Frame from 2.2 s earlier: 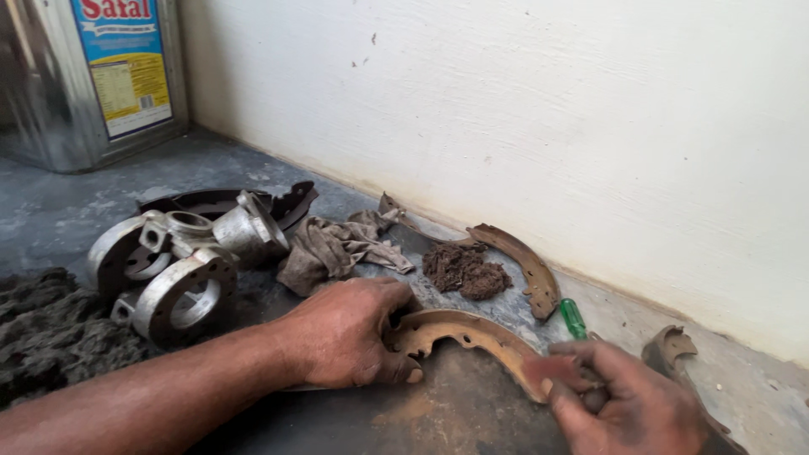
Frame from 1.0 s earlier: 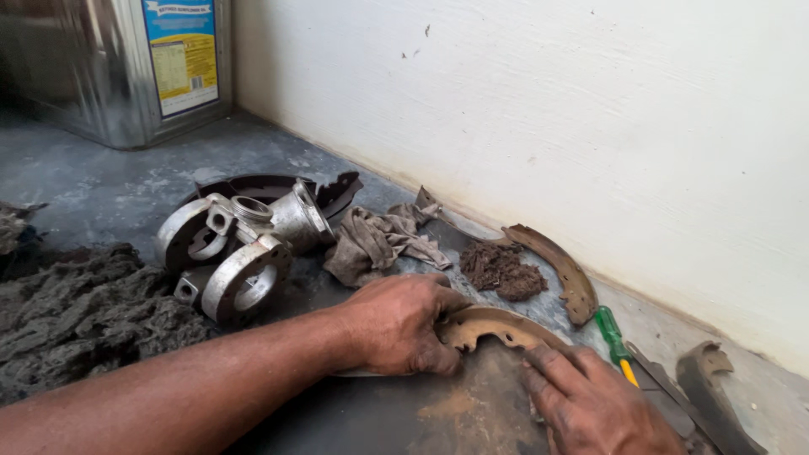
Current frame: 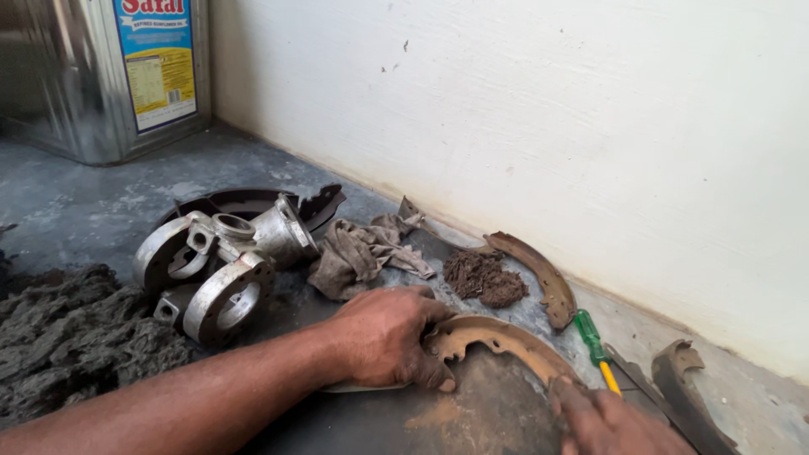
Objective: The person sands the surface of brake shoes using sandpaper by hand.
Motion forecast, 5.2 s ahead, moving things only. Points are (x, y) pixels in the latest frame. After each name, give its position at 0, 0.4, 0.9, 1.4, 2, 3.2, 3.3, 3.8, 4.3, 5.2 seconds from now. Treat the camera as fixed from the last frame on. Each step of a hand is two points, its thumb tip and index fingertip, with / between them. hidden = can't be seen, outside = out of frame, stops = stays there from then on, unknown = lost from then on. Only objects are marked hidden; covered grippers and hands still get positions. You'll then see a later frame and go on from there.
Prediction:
rusty curved brake shoe: (508, 336) (495, 324) (497, 324) (477, 321) (481, 322) (485, 320) (489, 325) (489, 325) (495, 325) (516, 333)
reddish sandpaper piece: (556, 398) (517, 359) (534, 352) (488, 349) (456, 374) (468, 355) hidden hidden hidden hidden
left hand: (448, 395)/(454, 321) (446, 395)/(448, 323) (447, 389)/(449, 317) (442, 394)/(451, 314) (437, 389)/(455, 329) (443, 375)/(452, 314) (445, 377)/(447, 314) (450, 372)/(451, 309) (454, 376)/(453, 308) (455, 369)/(455, 301)
right hand: (565, 431)/(563, 388) (542, 376)/(527, 333) (538, 360)/(534, 348) (500, 361)/(487, 329) (479, 382)/(447, 349) (494, 371)/(471, 328) (518, 378)/(496, 336) (518, 373)/(490, 337) (531, 389)/(496, 341) (596, 450)/(564, 399)

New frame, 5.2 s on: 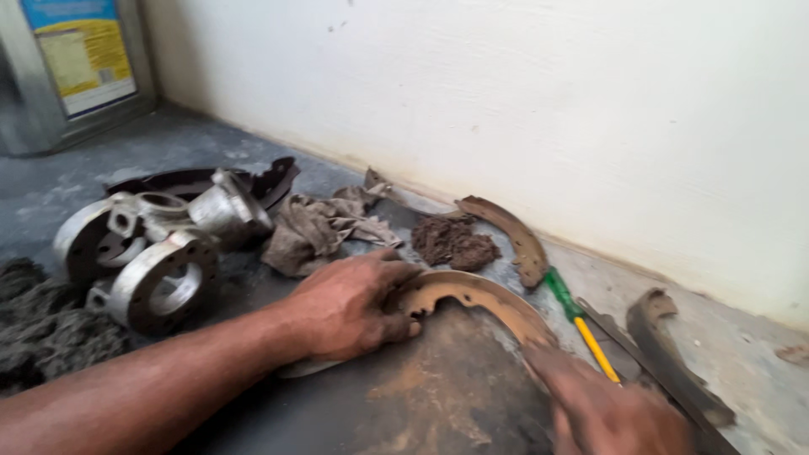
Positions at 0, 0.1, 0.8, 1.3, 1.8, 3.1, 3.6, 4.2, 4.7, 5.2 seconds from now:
rusty curved brake shoe: (480, 292) (485, 289) (481, 306) (478, 304) (475, 299) (441, 296) (447, 296) (481, 307) stops
reddish sandpaper piece: hidden hidden (596, 356) (554, 373) (514, 361) (454, 326) (470, 336) (610, 358) (557, 355) (572, 399)
left hand: (417, 333)/(419, 265) (420, 332)/(417, 269) (415, 344)/(415, 283) (425, 342)/(430, 279) (417, 330)/(428, 279) (411, 338)/(427, 281) (410, 333)/(430, 282) (412, 336)/(423, 281) (427, 338)/(430, 278) (423, 324)/(420, 280)
right hand: (568, 400)/(535, 354) (566, 385)/(538, 344) (635, 364)/(603, 345) (566, 373)/(570, 354) (516, 346)/(537, 352) (455, 330)/(467, 314) (472, 331)/(481, 320) (605, 310)/(615, 299) (555, 338)/(557, 330) (580, 387)/(561, 371)

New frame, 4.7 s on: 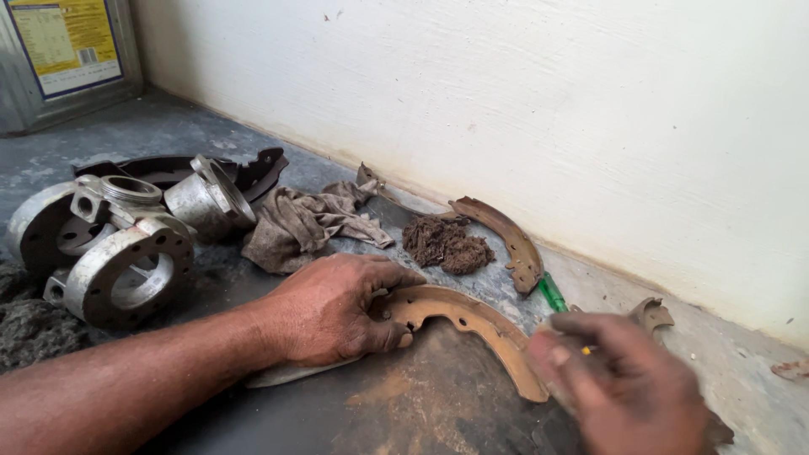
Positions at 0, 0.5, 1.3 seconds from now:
reddish sandpaper piece: (549, 364) (563, 411) (586, 382)
left hand: (413, 345)/(418, 281) (410, 330)/(408, 283) (397, 340)/(390, 292)
right hand: (546, 346)/(548, 338) (571, 398)/(552, 381) (592, 344)/(593, 335)

